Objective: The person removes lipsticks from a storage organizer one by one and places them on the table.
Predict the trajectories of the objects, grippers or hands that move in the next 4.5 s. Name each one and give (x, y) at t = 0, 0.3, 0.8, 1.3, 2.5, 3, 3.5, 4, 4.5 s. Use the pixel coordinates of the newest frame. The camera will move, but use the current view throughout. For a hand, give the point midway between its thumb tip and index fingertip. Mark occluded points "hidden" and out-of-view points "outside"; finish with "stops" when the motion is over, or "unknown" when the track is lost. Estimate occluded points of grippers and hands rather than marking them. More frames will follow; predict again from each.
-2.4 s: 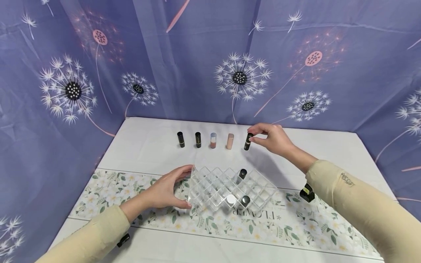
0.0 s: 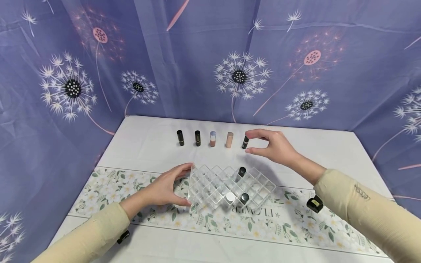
right hand: (249, 143) (244, 149) (238, 163) (232, 176) (230, 194) (229, 197) (229, 198) (229, 197) (231, 192)

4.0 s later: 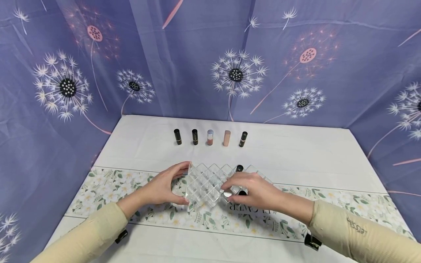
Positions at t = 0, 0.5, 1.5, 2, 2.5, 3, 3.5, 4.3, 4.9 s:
silver lipstick: (226, 196) (227, 192) (236, 171) (245, 156) (255, 145) (261, 139) (262, 136) (259, 139) (258, 141)
right hand: (227, 195) (228, 190) (240, 166) (250, 150) (259, 138) (264, 131) (264, 129) (262, 133) (261, 135)

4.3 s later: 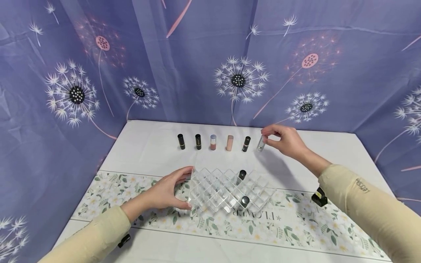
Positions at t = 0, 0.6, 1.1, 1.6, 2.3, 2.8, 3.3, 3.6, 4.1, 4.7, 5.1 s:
right hand: (264, 137) (263, 139) (263, 140) (264, 141) (265, 143) (256, 151) (248, 161) (246, 166) (244, 171) stops

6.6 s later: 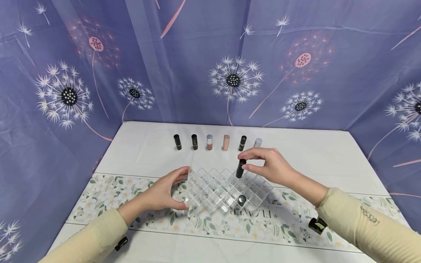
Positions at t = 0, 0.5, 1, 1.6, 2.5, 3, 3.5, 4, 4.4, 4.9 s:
slim plain black lipstick: (241, 169) (242, 166) (248, 158) (259, 149) (271, 142) (273, 141) (271, 142) (271, 144) (271, 145) (270, 147)
right hand: (243, 162) (246, 159) (252, 151) (264, 142) (276, 135) (277, 133) (274, 135) (275, 137) (275, 138) (274, 141)

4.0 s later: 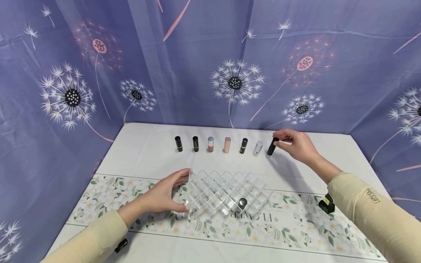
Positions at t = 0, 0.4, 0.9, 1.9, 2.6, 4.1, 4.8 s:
right hand: (276, 139) (276, 141) (275, 143) (278, 144) (277, 147) (256, 173) (248, 187)

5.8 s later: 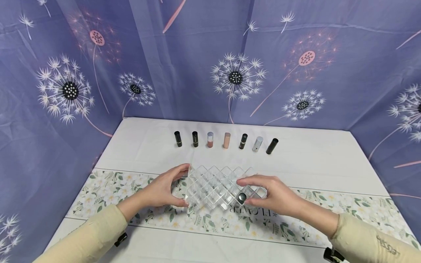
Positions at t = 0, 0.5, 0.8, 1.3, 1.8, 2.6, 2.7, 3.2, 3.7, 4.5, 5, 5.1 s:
thick black lipstick with thin metallic band: (241, 199) (241, 199) (241, 198) (241, 197) (242, 195) (246, 186) (246, 182) (252, 171) (259, 162) (276, 151) (282, 145) (283, 144)
right hand: (244, 193) (242, 196) (242, 197) (242, 196) (244, 192) (249, 180) (251, 177) (257, 165) (264, 156) (281, 145) (288, 140) (289, 139)

